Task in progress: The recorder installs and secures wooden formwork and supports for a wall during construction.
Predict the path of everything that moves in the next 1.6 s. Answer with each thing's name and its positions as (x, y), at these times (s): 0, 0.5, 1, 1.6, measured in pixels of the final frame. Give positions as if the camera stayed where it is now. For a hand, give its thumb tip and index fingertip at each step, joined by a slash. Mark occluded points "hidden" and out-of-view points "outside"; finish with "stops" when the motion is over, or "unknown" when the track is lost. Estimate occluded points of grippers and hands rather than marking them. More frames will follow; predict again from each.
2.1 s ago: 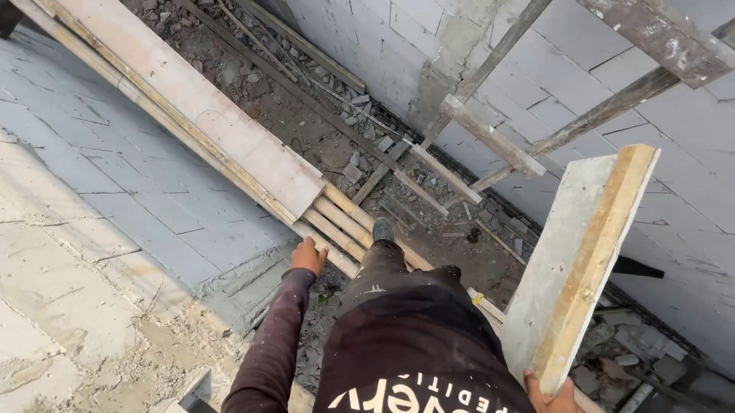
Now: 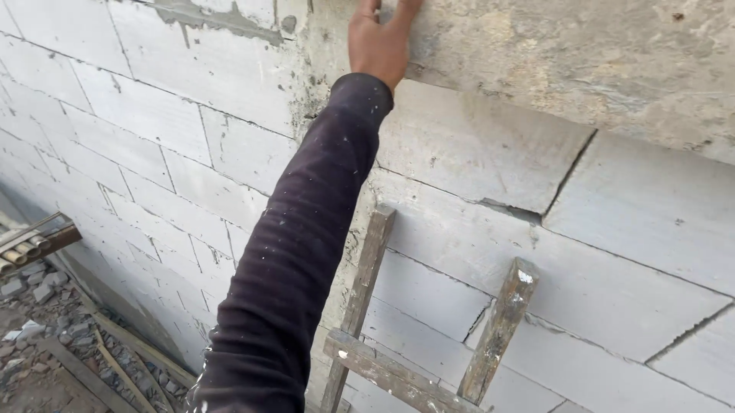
formwork panel with wooden batten: (574, 57) (513, 62) (542, 85) (467, 45)
left hand: outside (397, 10)/outside (322, 83)/(298, 90) (278, 49)/(267, 61)

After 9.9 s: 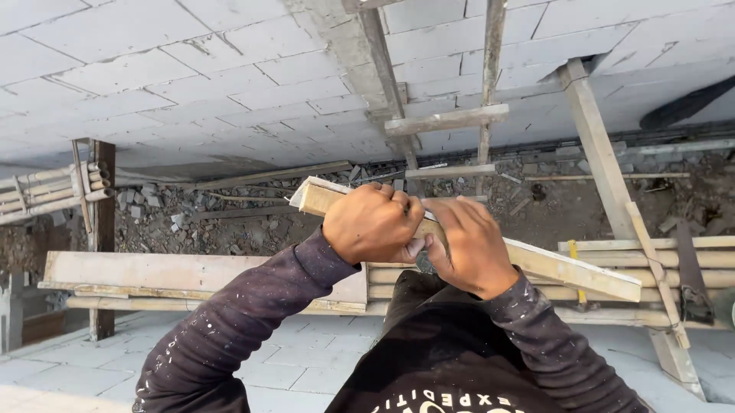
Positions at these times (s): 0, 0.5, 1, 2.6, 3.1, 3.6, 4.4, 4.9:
formwork panel with wooden batten: (471, 243) (592, 309) (588, 343) hidden hidden (536, 372) (564, 338) (583, 341)
yellow-handled claw hammer: (578, 275) (578, 275) (578, 275) (588, 277) (641, 283) stops
hand saw with black handle: (690, 271) (690, 271) (690, 271) (690, 271) (690, 271) (719, 297) (693, 267) (624, 217)
left hand: (418, 239)/(403, 201) (561, 306)/(567, 262) (574, 336)/(595, 305) (586, 275)/(590, 271) (642, 279)/(650, 278) (685, 315)/(701, 309) (675, 240)/(672, 235) (589, 199)/(598, 191)
right hand: (434, 238)/(435, 198) (565, 309)/(600, 289) (579, 333)/(603, 336) unknown

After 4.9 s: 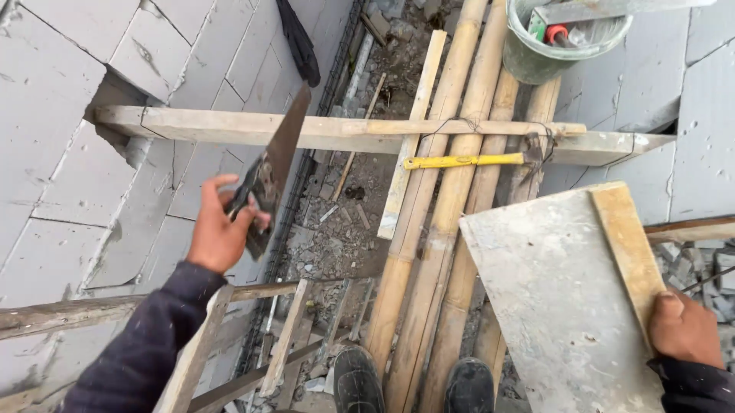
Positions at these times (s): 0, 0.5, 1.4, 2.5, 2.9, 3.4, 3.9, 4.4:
formwork panel with wooden batten: (574, 304) (599, 260) (425, 215) (372, 251) (369, 250) stops
hand saw with black handle: (277, 166) (280, 122) (191, 191) (298, 222) (299, 227) (297, 225) (299, 220) (299, 229)
left hand: (249, 206)/(238, 183) (223, 170)/(227, 126) (185, 280)/(157, 270) (299, 300)/(286, 278) (308, 307)/(295, 284) (311, 301)/(295, 276) (316, 287)/(302, 264) (311, 304)/(297, 280)
right hand: (666, 290)/(660, 299) (679, 192)/(677, 219) (355, 175)/(382, 174) (341, 201)/(359, 208) (344, 199)/(359, 210) (349, 201)/(362, 204) (352, 206)/(359, 206) (346, 206)/(355, 207)

